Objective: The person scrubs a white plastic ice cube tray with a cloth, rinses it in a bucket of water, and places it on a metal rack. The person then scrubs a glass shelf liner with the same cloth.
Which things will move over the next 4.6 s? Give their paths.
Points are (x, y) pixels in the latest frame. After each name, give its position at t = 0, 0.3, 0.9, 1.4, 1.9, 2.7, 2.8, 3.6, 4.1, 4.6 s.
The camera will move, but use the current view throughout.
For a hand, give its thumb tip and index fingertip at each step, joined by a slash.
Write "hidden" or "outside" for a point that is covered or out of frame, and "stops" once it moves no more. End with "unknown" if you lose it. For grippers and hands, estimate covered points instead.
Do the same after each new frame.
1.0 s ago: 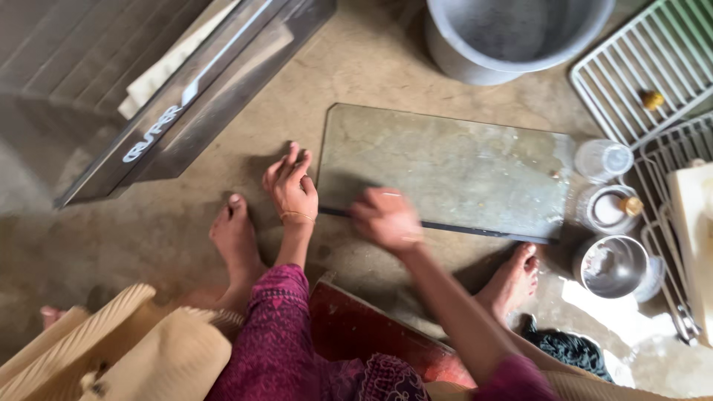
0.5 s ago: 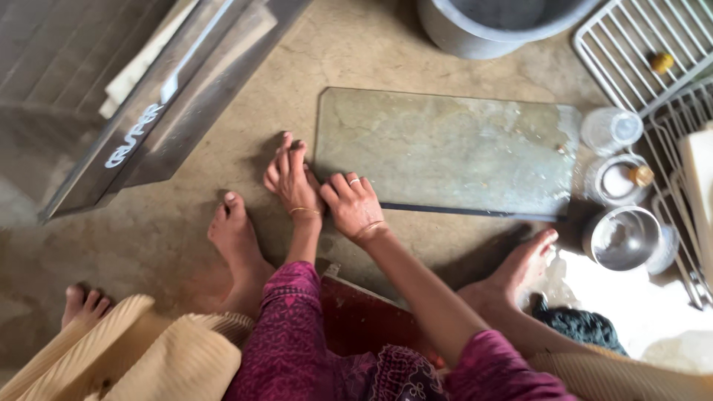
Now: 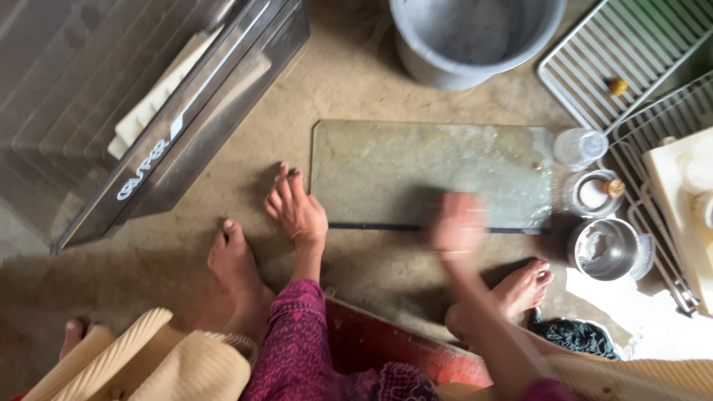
glass shelf with black edge: (430, 176) (449, 200) (501, 208) (452, 201) (430, 174) (374, 173) (376, 173) (379, 173) (385, 169) (391, 174)
small pink cloth: hidden hidden hidden (539, 218) (489, 196) (407, 161) (432, 157) (474, 145) (501, 137) (505, 191)
smoky transparent crisper drawer: (123, 111) (123, 111) (141, 141) (140, 82) stops
left hand: (309, 196)/(300, 173) (321, 180)/(319, 166) (268, 153)/(259, 125) (348, 156)/(339, 128) (327, 159)/(321, 129) (341, 165)/(320, 133) (342, 165)/(321, 133) (341, 164)/(324, 131) (342, 164)/(330, 132) (341, 167)/(334, 136)
right hand: (433, 210)/(439, 206) (397, 227)/(398, 221) (357, 258)/(354, 247) (536, 215)/(548, 222) (367, 169)/(356, 154) (402, 170)/(412, 160) (431, 169)/(436, 159) (439, 149)/(446, 130) (483, 144)/(491, 135) (495, 191)/(503, 192)

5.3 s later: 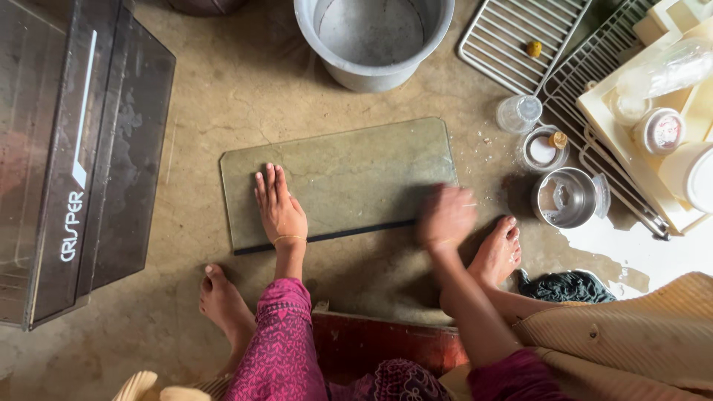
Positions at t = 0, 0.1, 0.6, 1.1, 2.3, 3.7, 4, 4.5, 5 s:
glass shelf with black edge: (340, 185) (341, 184) (336, 187) (339, 191) (359, 198) (342, 190) (347, 184) (348, 193) (360, 203)
small pink cloth: (437, 190) (435, 192) (426, 203) (462, 201) (341, 166) (305, 206) (248, 179) (336, 203) (444, 213)
left hand: (289, 196)/(278, 166) (288, 195)/(277, 166) (289, 197)/(275, 167) (291, 200)/(279, 170) (239, 229)/(225, 201) (227, 226)/(221, 202) (224, 225)/(216, 205) (243, 223)/(225, 208) (239, 213)/(225, 218)
right hand: (432, 196)/(435, 191) (373, 216)/(375, 207) (424, 215)/(417, 206) (467, 209)/(468, 207) (340, 190)/(338, 167) (313, 230)/(310, 204) (263, 196)/(251, 179) (345, 223)/(337, 196) (432, 227)/(446, 204)

